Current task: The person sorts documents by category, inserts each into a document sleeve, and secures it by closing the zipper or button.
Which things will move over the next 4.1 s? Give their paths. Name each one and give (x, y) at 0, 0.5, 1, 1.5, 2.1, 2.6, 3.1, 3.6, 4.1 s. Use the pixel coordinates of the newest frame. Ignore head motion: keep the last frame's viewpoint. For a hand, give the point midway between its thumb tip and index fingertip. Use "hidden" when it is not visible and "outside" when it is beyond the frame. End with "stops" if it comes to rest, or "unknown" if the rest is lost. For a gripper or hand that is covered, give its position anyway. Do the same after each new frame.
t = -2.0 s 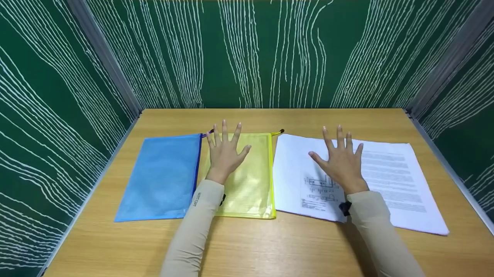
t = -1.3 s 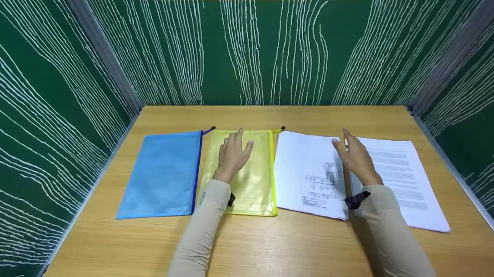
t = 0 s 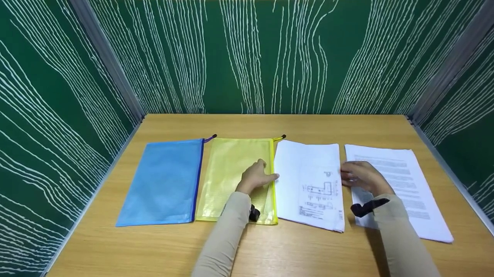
stack of papers with printed diagram: (309, 183) (308, 183) (310, 183) (309, 182) (310, 181) (317, 173) (318, 172) (314, 171) (310, 173)
right hand: (348, 165) (345, 170) (348, 171) (351, 168) (351, 170) (357, 170) (360, 168) (355, 167) (352, 166)

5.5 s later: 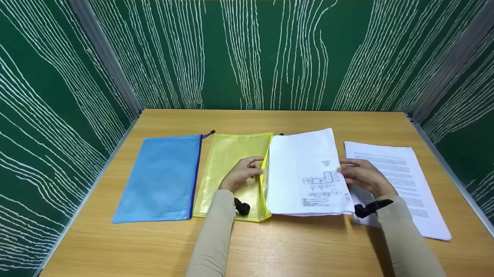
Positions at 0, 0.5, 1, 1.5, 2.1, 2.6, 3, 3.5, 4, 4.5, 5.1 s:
stack of papers with printed diagram: (306, 172) (306, 171) (307, 169) (305, 170) (304, 173) (302, 172) (299, 171) (294, 172) (292, 173) (289, 173) (286, 174)
right hand: (346, 164) (347, 162) (346, 161) (344, 163) (345, 165) (343, 164) (339, 164) (335, 165) (332, 168) (329, 169) (327, 169)

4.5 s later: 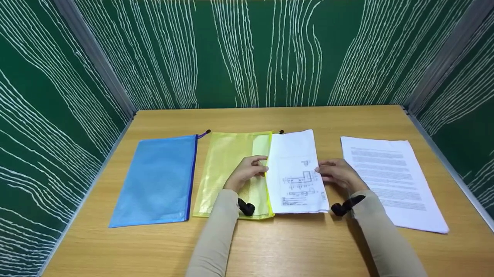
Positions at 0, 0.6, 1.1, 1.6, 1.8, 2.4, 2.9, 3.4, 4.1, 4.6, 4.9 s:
stack of papers with printed diagram: (286, 171) (282, 172) (279, 171) (277, 171) (274, 170) (267, 171) (263, 171) (260, 171) (257, 171) (253, 172) (252, 172)
right hand: (326, 166) (324, 165) (321, 165) (318, 164) (316, 164) (309, 164) (305, 164) (301, 163) (298, 164) (294, 165) (292, 164)

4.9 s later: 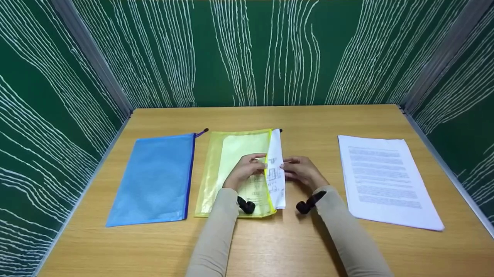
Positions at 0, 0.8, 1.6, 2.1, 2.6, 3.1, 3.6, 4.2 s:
right hand: (291, 162) (287, 163) (283, 163) (281, 164) (282, 164) (287, 162) (293, 155) (300, 145)

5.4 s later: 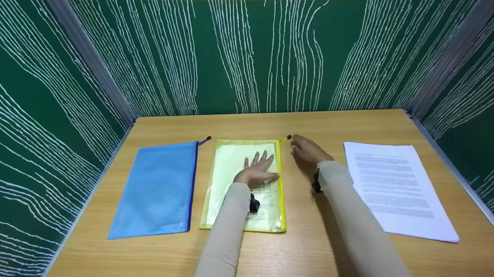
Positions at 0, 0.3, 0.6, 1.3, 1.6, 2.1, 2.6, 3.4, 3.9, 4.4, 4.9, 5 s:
right hand: (301, 139) (297, 139) (297, 139) (298, 142) (302, 145) (305, 145) (303, 149) (302, 154) stops

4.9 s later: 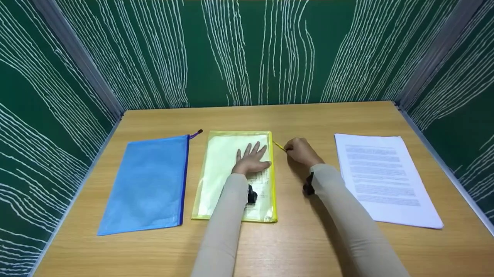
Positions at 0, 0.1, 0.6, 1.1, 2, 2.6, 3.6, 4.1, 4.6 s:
right hand: (296, 149) (295, 149) (297, 149) (296, 150) (297, 152) (298, 157) (298, 160) (299, 164) (300, 169)

